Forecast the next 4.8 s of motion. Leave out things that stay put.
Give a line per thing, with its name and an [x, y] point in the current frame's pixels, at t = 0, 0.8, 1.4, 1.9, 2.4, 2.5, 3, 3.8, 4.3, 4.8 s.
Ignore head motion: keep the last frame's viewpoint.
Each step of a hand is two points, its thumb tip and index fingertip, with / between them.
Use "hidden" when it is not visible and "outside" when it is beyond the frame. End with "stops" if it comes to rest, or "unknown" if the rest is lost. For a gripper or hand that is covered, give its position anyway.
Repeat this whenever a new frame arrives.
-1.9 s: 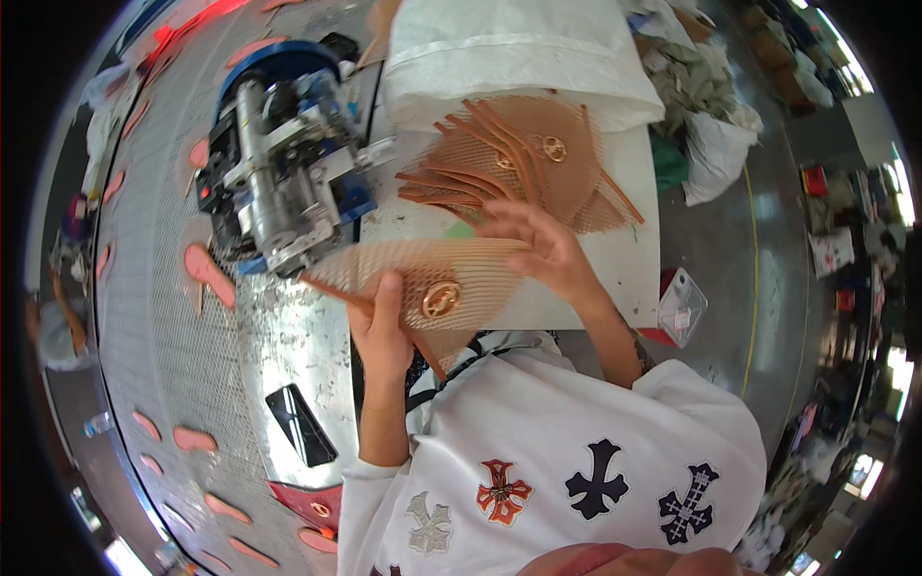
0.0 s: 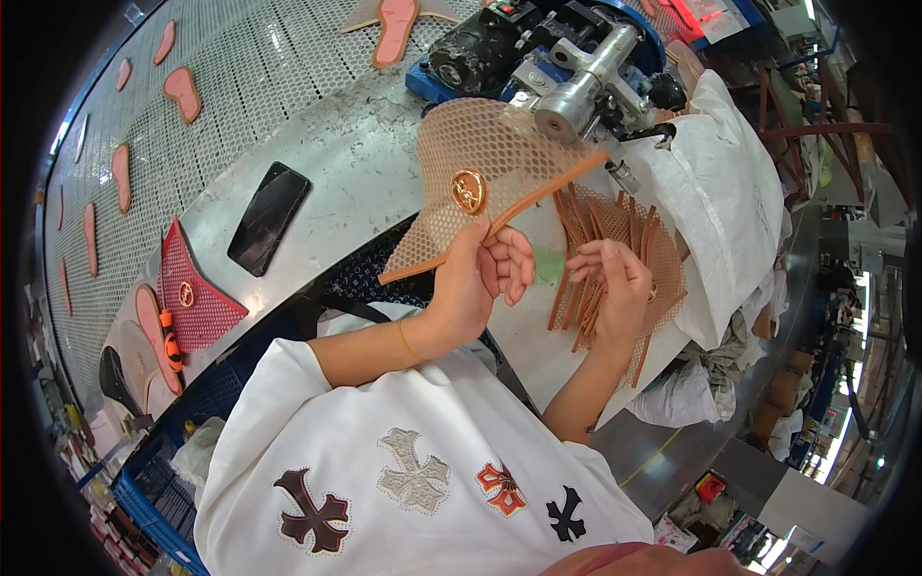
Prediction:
tan mesh shoe upper with gold emblem: [475, 180] [427, 206] [206, 45] [274, 38] stops
pink insole with tan edge: [182, 94] [182, 94] [182, 94] [183, 74] [178, 69] [179, 70] [193, 54] [323, 47] stops
left hand: [477, 214]/[524, 250] [397, 237]/[400, 183] [240, 59]/[215, 30] [212, 83]/[188, 85] [200, 70]/[167, 79] [198, 72]/[166, 82] [216, 69]/[181, 67] [399, 151]/[388, 110] [401, 149]/[409, 125] [400, 157]/[412, 136]
right hand: [606, 241]/[583, 248] [569, 268]/[485, 191] [467, 249]/[437, 233] [450, 264]/[442, 249] [443, 253]/[436, 243] [442, 254]/[435, 243] [444, 264]/[436, 252] [479, 266]/[476, 255] [469, 248]/[463, 236] [631, 245]/[648, 237]

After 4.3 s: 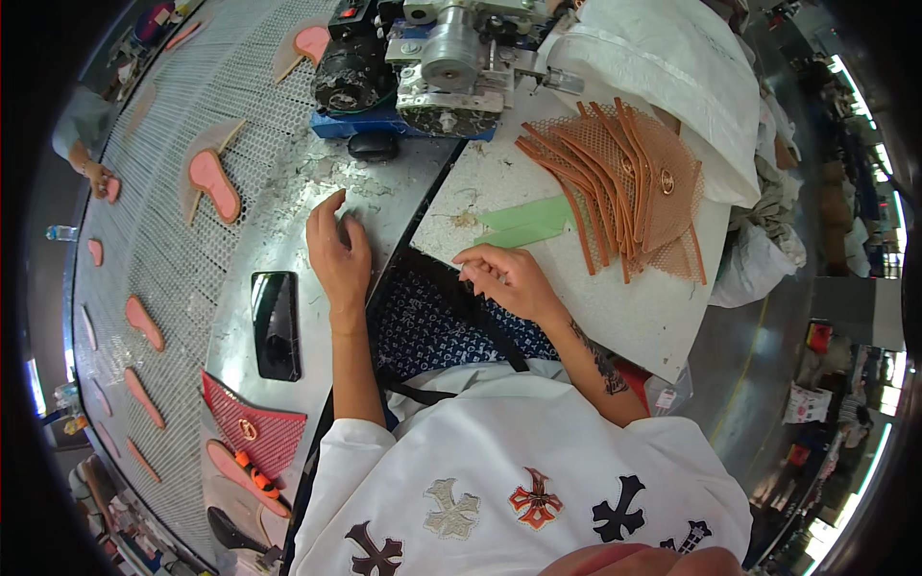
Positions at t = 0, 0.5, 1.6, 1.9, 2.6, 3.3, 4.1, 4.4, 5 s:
tan mesh shoe upper with gold emblem: [667, 181] [655, 180] [697, 201] [617, 228] [590, 222] [466, 201] [412, 206] [329, 251] [199, 298]
left hand: [349, 220]/[341, 194] [355, 226]/[352, 201] [387, 234]/[375, 202] [515, 293]/[499, 230] [571, 192]/[579, 173] [416, 212]/[448, 191] [449, 254]/[490, 219] [351, 292]/[360, 248] [211, 327]/[174, 306]
right hand: [468, 272]/[457, 263] [626, 167]/[638, 149] [750, 189]/[768, 137] [659, 229]/[639, 179] [659, 187]/[642, 129] [564, 175]/[539, 130] [562, 166]/[541, 122] [529, 234]/[495, 206] [465, 367]/[426, 352]

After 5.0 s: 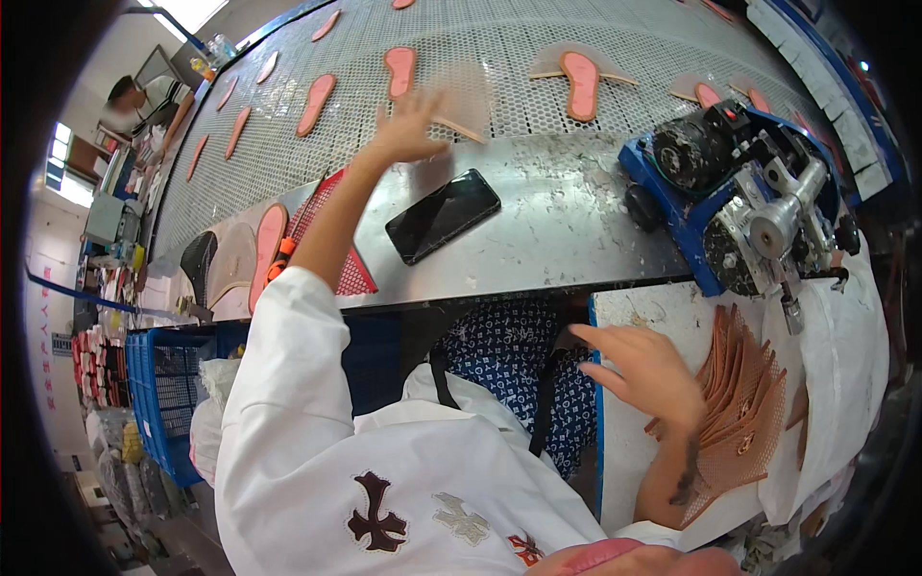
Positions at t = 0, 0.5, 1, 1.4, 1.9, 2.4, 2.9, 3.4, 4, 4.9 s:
tan mesh shoe upper with gold emblem: [449, 104] [485, 68] [577, 64] stops
tan mesh shoe upper with gold emblem: [749, 432] [749, 432] [749, 432] [749, 432] [749, 432] [768, 415] [791, 411] [758, 397] [769, 363] [744, 276]
pink insole with tan edge: [399, 72] [399, 72] [415, 57] [489, 59] [585, 86] stops
left hand: [433, 127]/[430, 83] [481, 85]/[472, 70] [412, 73]/[378, 62] [496, 84]/[455, 56] [624, 180]/[650, 139] [686, 378]/[731, 376] [704, 380]/[747, 370] [779, 357]/[765, 382] [778, 298]/[779, 326] [699, 295]/[720, 340]
right hand: [583, 366]/[576, 326] [555, 335]/[553, 330] [563, 324]/[563, 318] [557, 346]/[557, 339] [797, 336]/[808, 321] [798, 359]/[812, 337] [828, 358]/[830, 354] [796, 358]/[805, 317] [821, 351]/[820, 332] [796, 317]/[794, 300]

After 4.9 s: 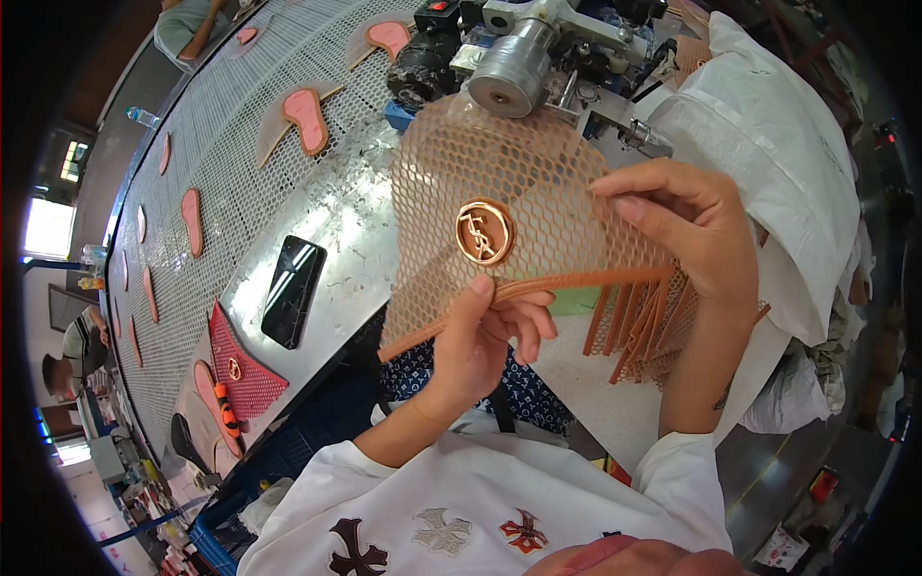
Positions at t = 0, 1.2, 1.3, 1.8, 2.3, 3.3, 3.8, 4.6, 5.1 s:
tan mesh shoe upper with gold emblem: [497, 216] [421, 294] [420, 294] [181, 319] [214, 222] [241, 170] stops
pink insole with tan edge: [192, 222] [192, 222] [192, 222] [192, 222] [192, 222] [178, 207] [227, 193] [234, 203] [237, 200]
left hand: [466, 273]/[537, 296] [430, 335]/[405, 288] [431, 337]/[405, 292] [218, 305]/[184, 282] [237, 227]/[221, 203] [194, 218]/[168, 225] [239, 203]/[214, 189] [246, 205]/[234, 193] [230, 200]/[219, 184]
right hand: [622, 204]/[602, 184] [514, 341]/[476, 259] [515, 340]/[476, 262] [479, 363]/[443, 313] [437, 434]/[417, 415] [456, 389]/[449, 384] [456, 432]/[449, 422] [646, 340]/[625, 270] [677, 339]/[663, 264]

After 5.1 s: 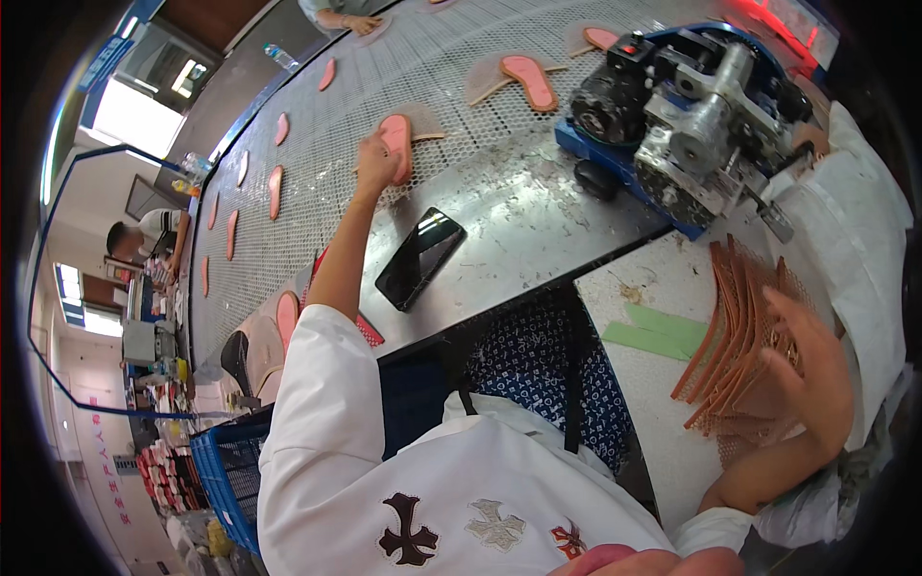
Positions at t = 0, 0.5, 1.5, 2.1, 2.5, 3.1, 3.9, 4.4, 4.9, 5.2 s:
tan mesh shoe upper with gold emblem: [785, 353] [798, 329] [750, 338] [707, 281] [643, 239] [639, 227] [243, 188] [354, 177] [344, 162] [353, 152]
pink insole with tan edge: [396, 148] [434, 125] stops
pink insole with tan edge: [275, 192] [275, 192] [275, 192] [275, 192] [275, 192] [275, 192] [275, 192] [275, 192] [275, 192] [292, 170]
left hand: [390, 145]/[382, 128] [484, 148]/[495, 169] [749, 300]/[750, 324] [689, 222]/[712, 253] [602, 214]/[635, 224] [631, 271]/[682, 308] [268, 202]/[254, 176] [364, 184]/[349, 167] [330, 165]/[317, 157] [303, 183]/[282, 189]
right hand: [773, 357]/[776, 293] [815, 283]/[823, 259] [789, 292]/[791, 252] [763, 274]/[760, 235] [724, 278]/[710, 251] [763, 265]/[756, 235] [685, 352]/[671, 322] [605, 400]/[585, 363] [528, 407]/[519, 399] [540, 380]/[536, 371]

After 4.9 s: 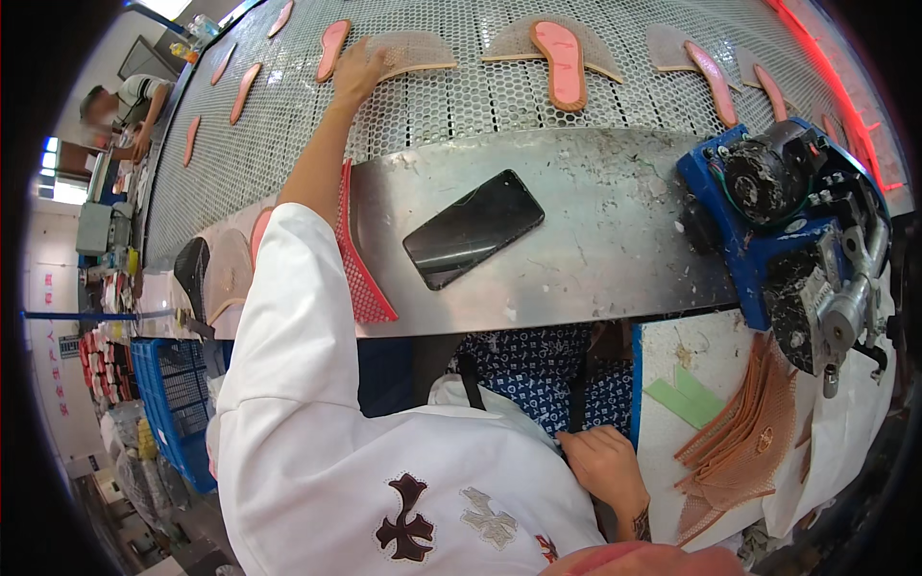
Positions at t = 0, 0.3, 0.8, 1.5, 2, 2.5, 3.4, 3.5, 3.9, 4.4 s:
tan mesh shoe upper with gold emblem: [762, 444] [762, 444] [762, 444] [762, 444] [780, 430] [804, 441] [781, 431] [777, 421] [763, 350] [760, 347]
pink insole with tan edge: [331, 49] [333, 43] [327, 43] [430, 85] [501, 79] stops
left hand: [390, 51]/[374, 36] [339, 62]/[309, 63] [324, 61]/[302, 66] [444, 121]/[422, 86] [695, 361]/[731, 337] [771, 439]/[805, 426] [817, 415]/[806, 425] [817, 403]/[807, 416] [780, 355]/[776, 372] [766, 417]/[750, 456]
right hand: [571, 450]/[564, 439] [594, 427]/[593, 417] [583, 435]/[585, 427] [734, 477]/[739, 475] [815, 401]/[826, 390] [847, 428]/[849, 428] [837, 455]/[845, 436] [835, 449]/[841, 433] [810, 433]/[816, 417] [829, 436]/[855, 396]

